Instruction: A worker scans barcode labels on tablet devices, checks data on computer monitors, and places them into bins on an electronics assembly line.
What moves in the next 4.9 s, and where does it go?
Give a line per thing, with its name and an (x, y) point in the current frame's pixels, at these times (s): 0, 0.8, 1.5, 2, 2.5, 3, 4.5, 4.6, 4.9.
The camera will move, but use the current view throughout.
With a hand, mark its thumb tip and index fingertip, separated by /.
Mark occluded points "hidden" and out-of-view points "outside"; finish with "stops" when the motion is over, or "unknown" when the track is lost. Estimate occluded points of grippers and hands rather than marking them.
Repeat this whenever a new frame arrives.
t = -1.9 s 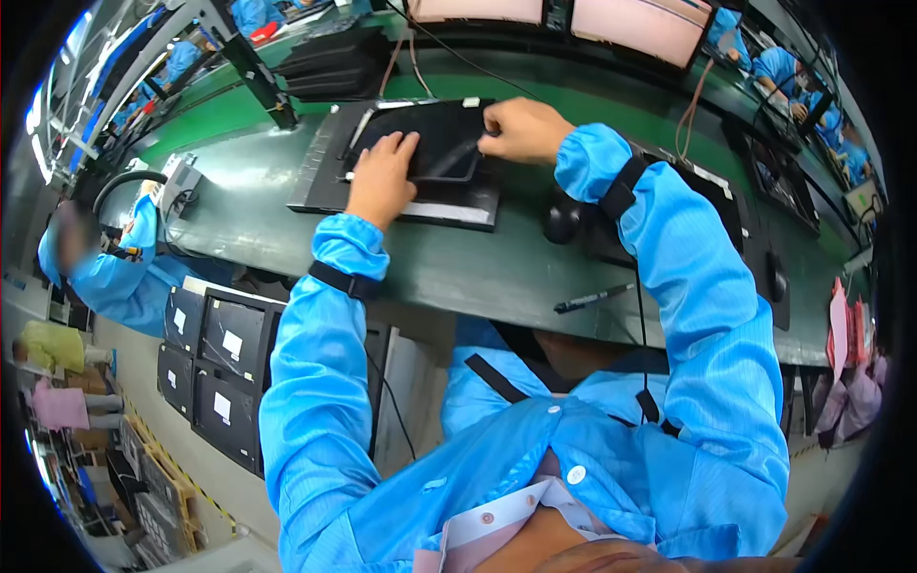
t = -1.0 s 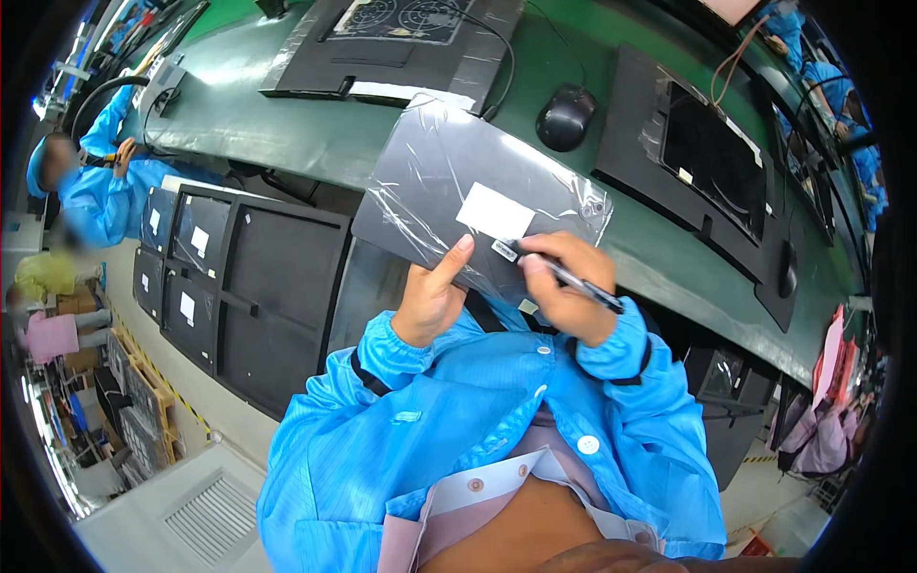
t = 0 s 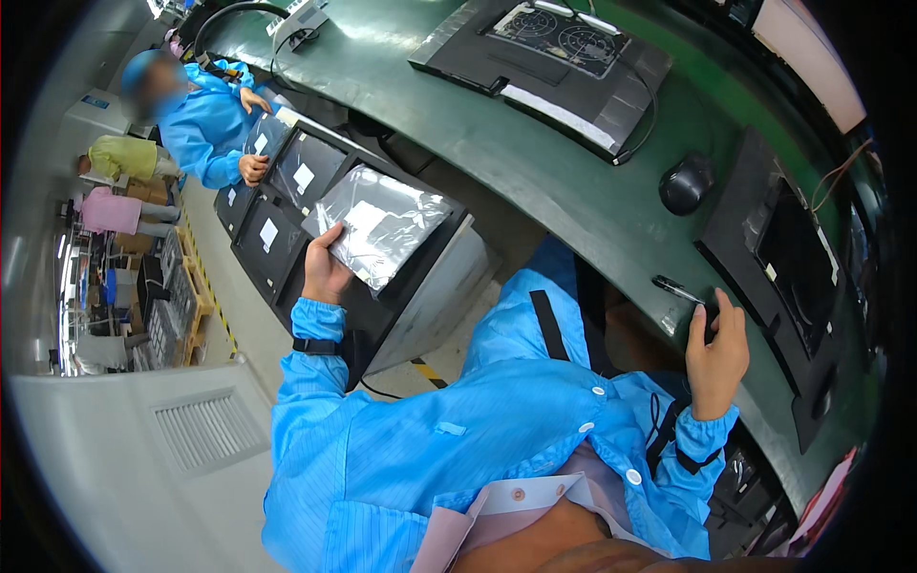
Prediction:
film-wrapped tablet: hidden hidden (870, 268) (863, 266) (873, 288) hidden (804, 472) (806, 473) hidden
film-wrapped tablet: hidden (855, 230) (855, 230) (855, 230) (855, 230) hidden (852, 389) stops
black two-slot tray: hidden (875, 273) (875, 273) (857, 239) (865, 256) hidden (831, 431) stops
left hand: (338, 225)/(352, 216) (569, 241)/(587, 229) (597, 215)/(607, 209) (584, 220)/(596, 214) (591, 220)/(599, 217) (598, 218)/(606, 213) (604, 219)/(615, 214) (608, 220)/(619, 215) (612, 240)/(629, 224)
right hand: (704, 313)/(717, 295) (778, 352)/(792, 341) (866, 284)/(862, 290) (845, 315)/(851, 312) (857, 329)/(866, 333) (819, 443)/(819, 459) (810, 493)/(797, 502) (812, 491)/(803, 496) unknown

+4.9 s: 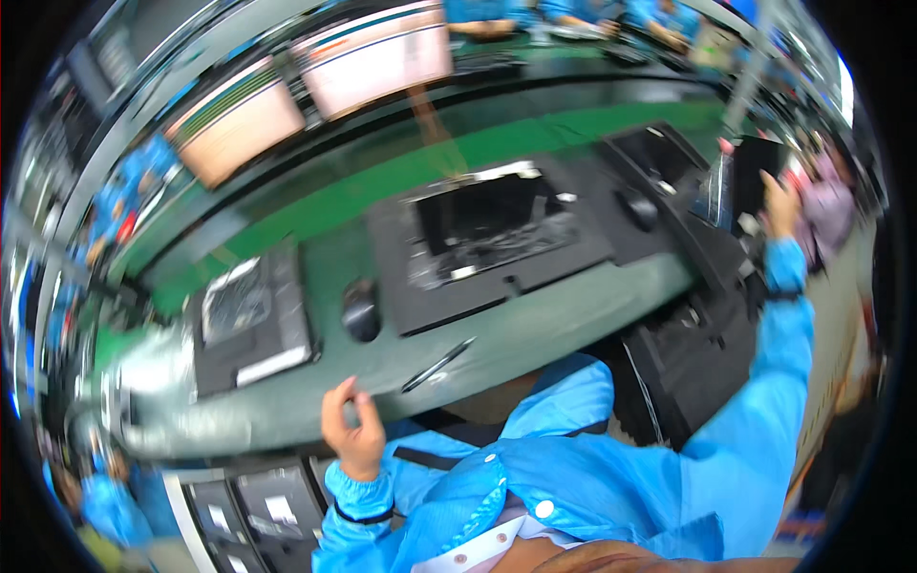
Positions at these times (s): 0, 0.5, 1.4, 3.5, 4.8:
film-wrapped tablet: (755, 179) (384, 384) (217, 396) (232, 391) (231, 379)
black cable with dark plug: (322, 345) (322, 345) (322, 345) (322, 345) (276, 342)
left hand: (364, 393)/(357, 377) (385, 445)/(402, 394) (258, 397)/(243, 384) (262, 395)/(251, 383) (262, 400)/(261, 387)
right hand: (764, 172)/(766, 169) (418, 306)/(412, 298) (366, 325)/(366, 273) (379, 322)/(370, 277) (295, 351)/(286, 336)

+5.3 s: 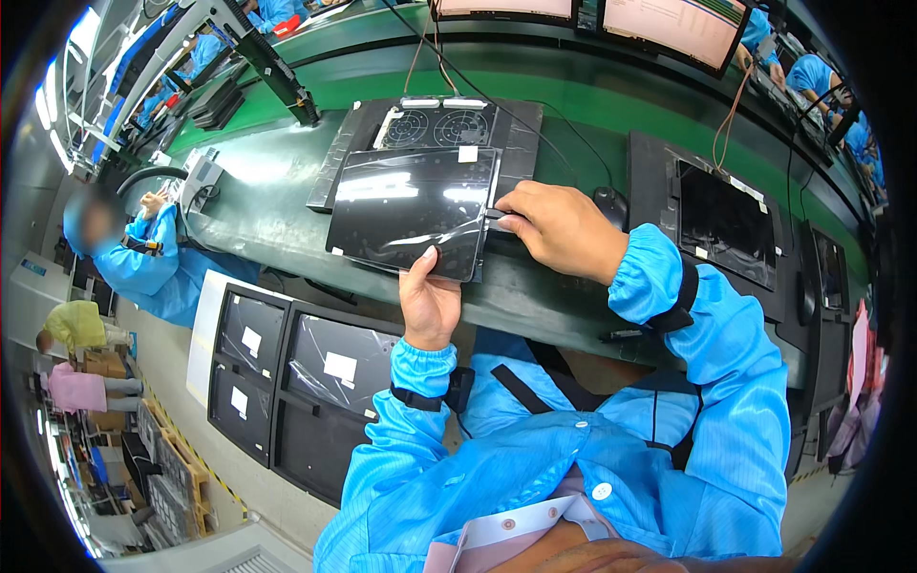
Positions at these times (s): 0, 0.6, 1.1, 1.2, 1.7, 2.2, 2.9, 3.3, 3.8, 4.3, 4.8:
film-wrapped tablet: (725, 223) (725, 223) (725, 223) (725, 223) (725, 223) (725, 223) (771, 227) (509, 308) (538, 306) (391, 373) (326, 436)
film-wrapped tablet: (414, 212) (420, 154) (434, 142) (440, 141) (448, 144) stops
black pen: (622, 334) (622, 334) (622, 334) (622, 334) (622, 334) (622, 334) (622, 334) (668, 309) (611, 370) (673, 315) (669, 300)
black cable with dark plug: (494, 213) (484, 166) (505, 159) (509, 158) (527, 152) stops
black cable with white plug: (779, 251) (779, 251) (779, 251) (779, 251) (779, 251) (767, 243) (770, 301) (768, 342) stops
left hand: (423, 250)/(430, 233) (460, 168)/(478, 164) (429, 191)/(408, 178) (412, 187)/(370, 146) (417, 196)/(392, 164) (703, 284)/(709, 236) (712, 245)/(729, 216) (457, 318)/(467, 296) (529, 329)/(532, 312) (359, 387)/(367, 368) (329, 479)/(304, 452)
right hand: (507, 223)/(504, 208) (502, 205)/(493, 174) (514, 194)/(495, 172) (513, 195)/(497, 175) (602, 211)/(594, 182) (767, 254)/(767, 239) (807, 258)/(815, 240) (678, 319)/(685, 310) (567, 354)/(570, 341) (668, 306)/(666, 288) (681, 335)/(687, 304)

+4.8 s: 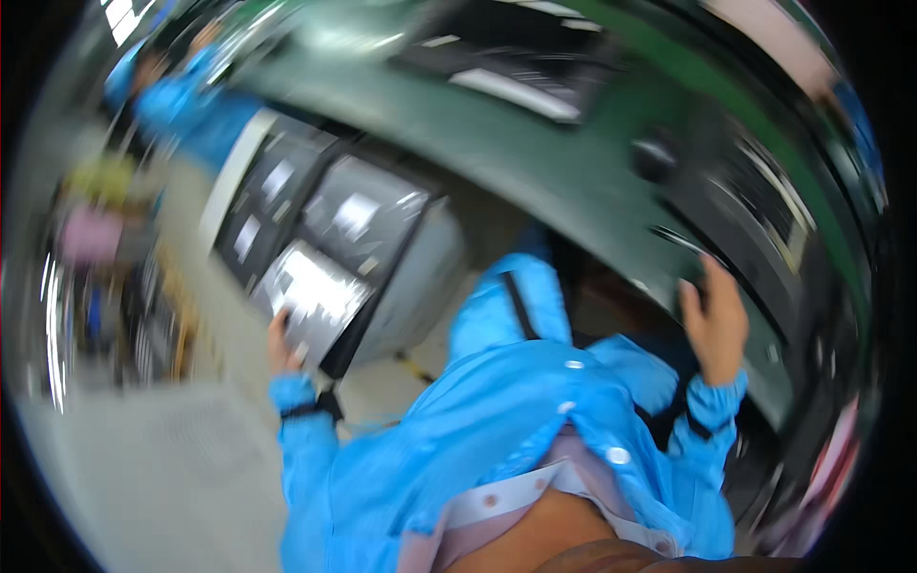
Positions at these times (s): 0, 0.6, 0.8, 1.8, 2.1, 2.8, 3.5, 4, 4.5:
film-wrapped tablet: hidden (830, 315) (828, 310) (691, 267) (659, 209) (672, 172) (652, 170) stops
black cable with white plug: (771, 341) (771, 341) (771, 341) (771, 341) (771, 341) (756, 302) (712, 258) stops
left hand: (303, 343)/(286, 311) (467, 195)/(475, 177) (575, 237)/(593, 223) (642, 268)/(653, 279) (605, 219)/(626, 231) (626, 175)/(646, 181) (611, 175)/(633, 178) (619, 180)/(640, 189) (618, 184)/(636, 190)
right hand: (690, 284)/(703, 254) (838, 348)/(829, 361) (834, 335)/(829, 354) (801, 300)/(821, 297) (802, 300)/(817, 302) (751, 316)/(761, 293) (713, 278)/(720, 259) stops

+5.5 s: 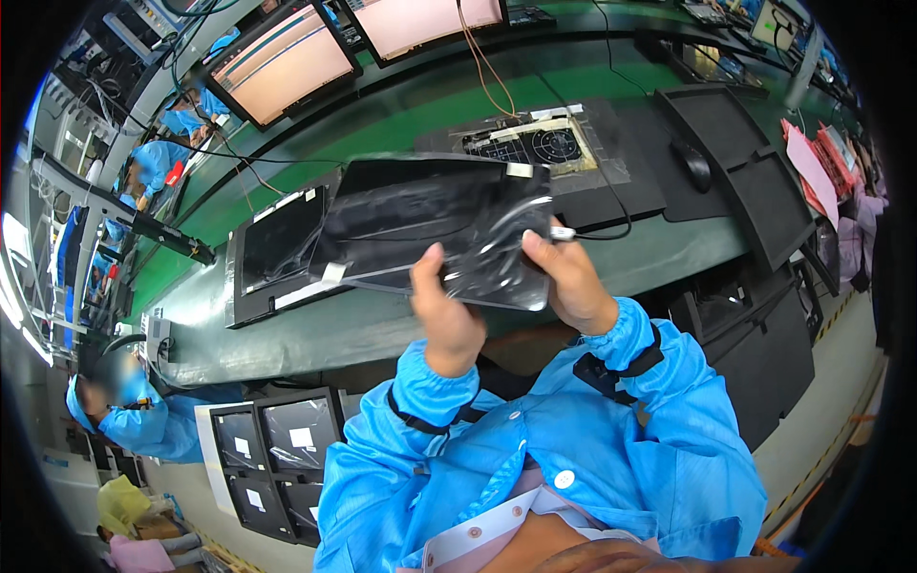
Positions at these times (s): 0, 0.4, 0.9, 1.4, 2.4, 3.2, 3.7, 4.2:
film-wrapped tablet: (437, 229) (541, 164) (556, 157) (548, 162) (539, 163) stops
black cable with white plug: (562, 233) (588, 199) (611, 166) (627, 142) (614, 142) stops
left hand: (424, 249)/(452, 230) (570, 187)/(585, 180) (548, 195)/(559, 198) (531, 189)/(541, 193) (512, 219)/(480, 173) (522, 215)/(492, 172) (524, 219)/(493, 170) (369, 432)/(343, 422)
right hand: (525, 237)/(505, 213) (656, 155)/(630, 147) (636, 134)/(618, 141) (626, 153)/(619, 162) (611, 196)/(612, 165) (522, 135)/(517, 117) (526, 140)/(521, 121) (519, 332)/(510, 322)

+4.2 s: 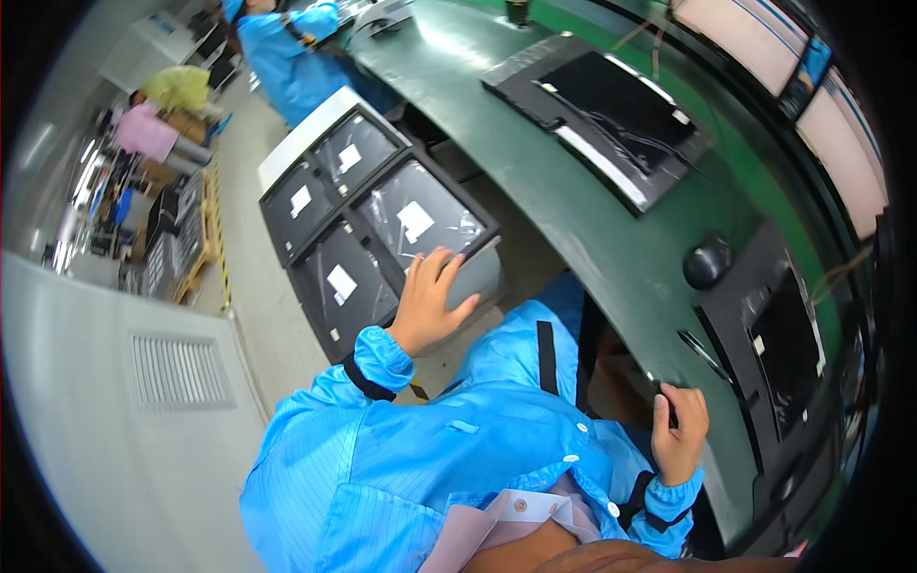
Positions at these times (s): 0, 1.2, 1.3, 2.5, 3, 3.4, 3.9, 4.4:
film-wrapped tablet: (418, 218) (362, 175) (362, 176) hidden hidden hidden hidden hidden
film-wrapped tablet: (344, 286) (313, 226) (312, 231) hidden hidden hidden hidden hidden
black two-slot tray: hidden hidden hidden (844, 349) (844, 349) (829, 323) (831, 319) (839, 405)
black two-slot tray: (384, 255) (334, 202) (335, 203) hidden hidden hidden (366, 177) (366, 177)
left hand: (472, 296)/(468, 264) (386, 219)/(385, 204) (387, 216)/(387, 205) (649, 327)/(652, 329) (638, 335)/(644, 337) (603, 332)/(614, 327) (624, 345)/(637, 342) (627, 340)/(638, 342)
right hand: (654, 404)/(661, 392) (662, 407)/(672, 398) (664, 406)/(677, 395) (621, 562)/(611, 546) (814, 460)/(815, 464) (846, 399)/(837, 415) (850, 382)/(837, 392) unknown

